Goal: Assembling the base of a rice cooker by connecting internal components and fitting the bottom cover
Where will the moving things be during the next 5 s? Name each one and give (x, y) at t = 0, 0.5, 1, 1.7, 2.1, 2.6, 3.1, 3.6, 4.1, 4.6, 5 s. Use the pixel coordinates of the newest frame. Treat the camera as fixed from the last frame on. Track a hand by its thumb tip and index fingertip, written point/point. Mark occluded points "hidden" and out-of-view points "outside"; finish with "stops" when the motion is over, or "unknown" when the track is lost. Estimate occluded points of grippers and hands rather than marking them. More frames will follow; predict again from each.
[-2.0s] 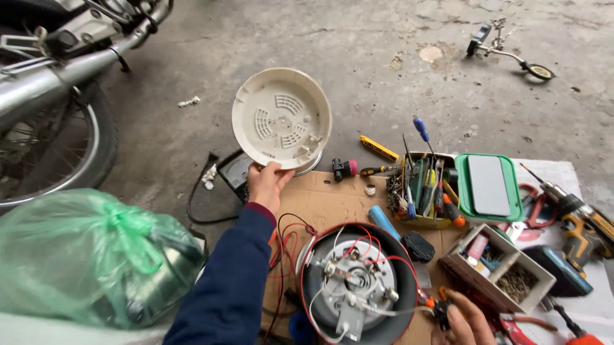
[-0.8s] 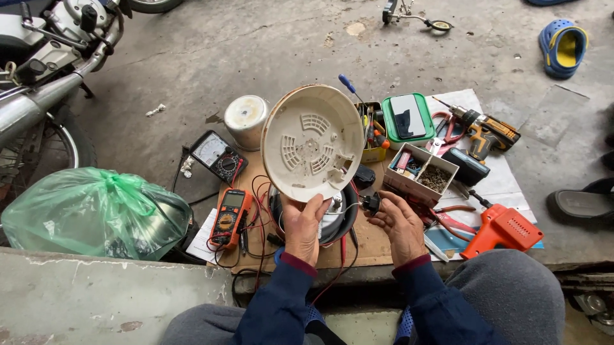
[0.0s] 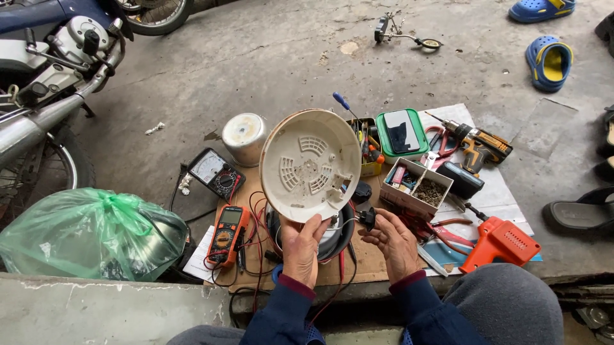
round cream plastic bottom cover: (310, 166) (313, 167) (312, 168) (325, 163) (368, 160) (404, 150) (418, 172) (419, 178) (405, 183) stops
black wired power socket: (367, 218) (366, 217) (365, 217) (360, 215) (360, 215) (360, 215) (360, 215) (360, 215) (355, 218) (356, 211) (356, 209)
left hand: (318, 220)/(293, 194) (321, 219)/(289, 194) (322, 220)/(287, 196) (337, 219)/(315, 197) (374, 217)/(363, 196) (369, 193)/(361, 174) (364, 162)/(372, 147) (323, 182)/(326, 172) (353, 228)/(354, 203) (356, 221)/(352, 206) (357, 221)/(352, 204)
right hand: (382, 218)/(376, 211) (379, 219)/(375, 211) (379, 219)/(376, 211) (393, 188)/(389, 182) (405, 199)/(402, 182) (425, 201)/(430, 182) (431, 221)/(434, 210) (419, 225)/(428, 214) (401, 227)/(414, 219) (397, 227)/(410, 219) (396, 223)/(408, 216)

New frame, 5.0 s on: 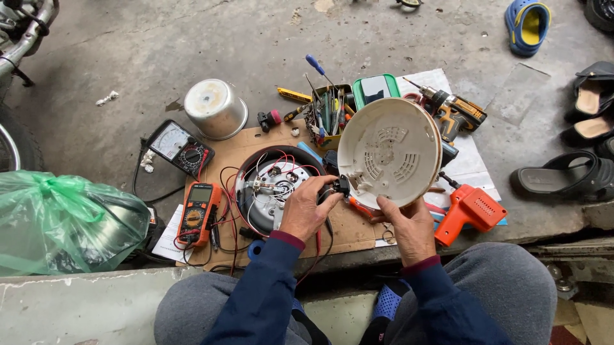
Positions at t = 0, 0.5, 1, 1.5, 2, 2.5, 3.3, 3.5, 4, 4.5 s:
round cream plastic bottom cover: (390, 154) (358, 155) (371, 158) (370, 193) (353, 197) (355, 204) (363, 207) stops
black wired power socket: (341, 186) (335, 189) (338, 190) (339, 188) (324, 180) (321, 180) (341, 189) (345, 187) (352, 183) (349, 183)
left hand: (340, 198)/(336, 180) (335, 201)/(333, 181) (339, 205)/(338, 181) (339, 204)/(342, 173) (333, 193)/(327, 164) (332, 191)/(323, 165) (348, 199)/(345, 173) (347, 200)/(344, 170) (347, 193)/(340, 183) (344, 194)/(339, 184)
right hand: (381, 199)/(394, 191) (390, 129)/(391, 127) (395, 117)/(396, 120) (367, 147)/(375, 156) (366, 146)/(371, 151) (367, 227)/(391, 187) (369, 182)/(372, 176) (350, 189)/(350, 184) (356, 181)/(355, 181) (356, 184)/(355, 179)

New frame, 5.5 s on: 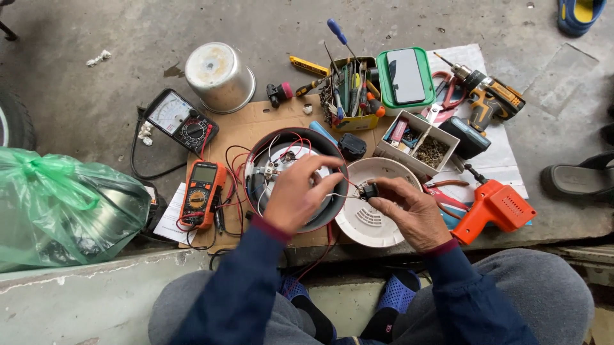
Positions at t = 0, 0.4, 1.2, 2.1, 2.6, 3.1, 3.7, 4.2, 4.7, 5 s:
round cream plastic bottom cover: (377, 202) (377, 202) (377, 202) (427, 125) stops
black wired power socket: (368, 191) (358, 203) (336, 216) (332, 224) (347, 230) (346, 222) (340, 231) (333, 240) (286, 260) (281, 261)
orange-handled screwdriver: hidden hidden hidden (376, 192) (369, 193) (397, 226) (349, 160) (338, 150) (347, 231) (309, 316)
left hand: (342, 180)/(342, 171) (337, 214)/(354, 199) (319, 209)/(334, 207) (318, 218)/(332, 214) (329, 220)/(347, 220) (330, 209)/(343, 214) (324, 212)/(345, 225) (317, 219)/(339, 237) (267, 233)/(290, 253) (261, 235)/(285, 254)
right hand: (370, 202)/(371, 180) (362, 221)/(363, 199) (441, 184)/(441, 186) (458, 146)/(450, 160) (382, 207)/(386, 198) (437, 239)/(433, 214) (365, 177)/(371, 164) (352, 168)/(358, 157) (353, 219)/(361, 221) (365, 297)/(355, 268)

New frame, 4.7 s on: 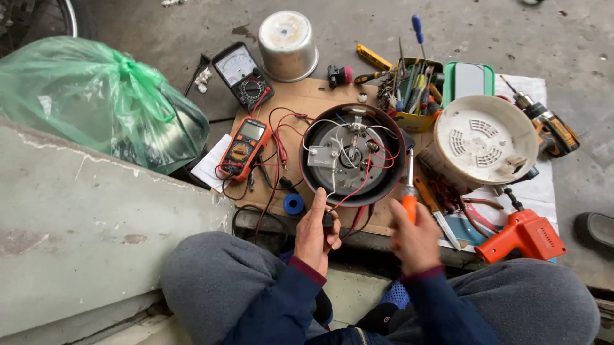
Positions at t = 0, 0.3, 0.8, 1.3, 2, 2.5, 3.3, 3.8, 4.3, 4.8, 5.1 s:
black wired power socket: (327, 219) (322, 219) (326, 220) (326, 221) (326, 221) (328, 221) (330, 221) (330, 221) (334, 220) (339, 220) (341, 221)
orange-handled screwdriver: (410, 194) (377, 245) (370, 252) (371, 253) (370, 252) (375, 255) (376, 254) (373, 255) (380, 252) (398, 248) (398, 246)
left hand: (318, 190)/(331, 215) (311, 191)/(326, 215) (317, 194)/(326, 213) (314, 195)/(327, 218) (312, 195)/(327, 217) (317, 196)/(329, 218) (320, 197)/(330, 216) (322, 198)/(333, 218) (327, 200)/(337, 219) (340, 222)/(351, 215) (341, 223)/(351, 217)
right hand: (394, 201)/(398, 207) (398, 267)/(390, 243) (388, 271)/(380, 248) (395, 268)/(383, 253) (394, 266)/(381, 251) (407, 255)/(388, 263) (401, 259)/(385, 263) (394, 257)/(387, 281) (392, 267)/(393, 243) (412, 260)/(408, 231) (414, 254)/(416, 230)

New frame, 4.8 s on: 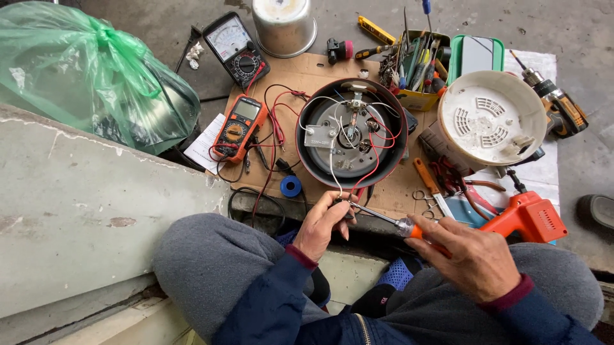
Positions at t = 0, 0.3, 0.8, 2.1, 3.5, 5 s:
black wired power socket: (342, 203) (344, 204) (345, 205) (337, 207) (337, 195) (354, 195)
orange-handled screwdriver: (409, 229) (411, 227) (410, 229) (399, 228) (399, 226) (423, 159)
left hand: (343, 205)/(354, 198) (344, 206)/(354, 200) (344, 205)/(355, 201) (326, 181)/(342, 199) (320, 173)/(341, 194) (350, 184)/(364, 179)
right hand: (417, 244)/(414, 214) (419, 238)/(423, 213) (417, 241)/(423, 236) (412, 238)/(409, 215) (402, 238)/(407, 215) (450, 178)/(449, 171)

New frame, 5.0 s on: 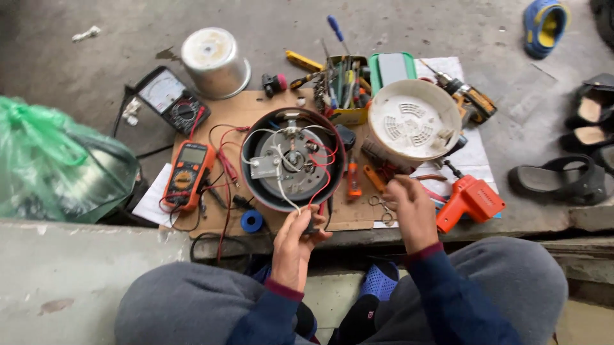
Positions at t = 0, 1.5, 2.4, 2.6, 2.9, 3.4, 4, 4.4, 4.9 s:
round cream plastic bottom cover: (413, 121) (399, 145) (392, 144) (389, 145) (388, 146) (401, 147) (397, 146) (391, 149) (384, 157)
black wired power socket: (309, 224) (303, 226) (303, 226) (303, 226) (302, 226) (300, 226) (303, 226) (304, 224) (294, 219)
left hand: (301, 215)/(316, 206) (301, 231)/(301, 214) (298, 227)/(299, 212) (296, 225)/(300, 212) (292, 225)/(298, 211) (290, 225)/(297, 211) (291, 225)/(300, 211) (291, 224)/(301, 209) (278, 222)/(297, 217)
right hand: (396, 187)/(395, 179) (401, 197)/(411, 179) (396, 195)/(404, 177) (394, 196)/(402, 177) (392, 198)/(402, 177) (387, 203)/(391, 183) (383, 203)/(387, 184) (380, 206)/(382, 185) (374, 213)/(379, 189)

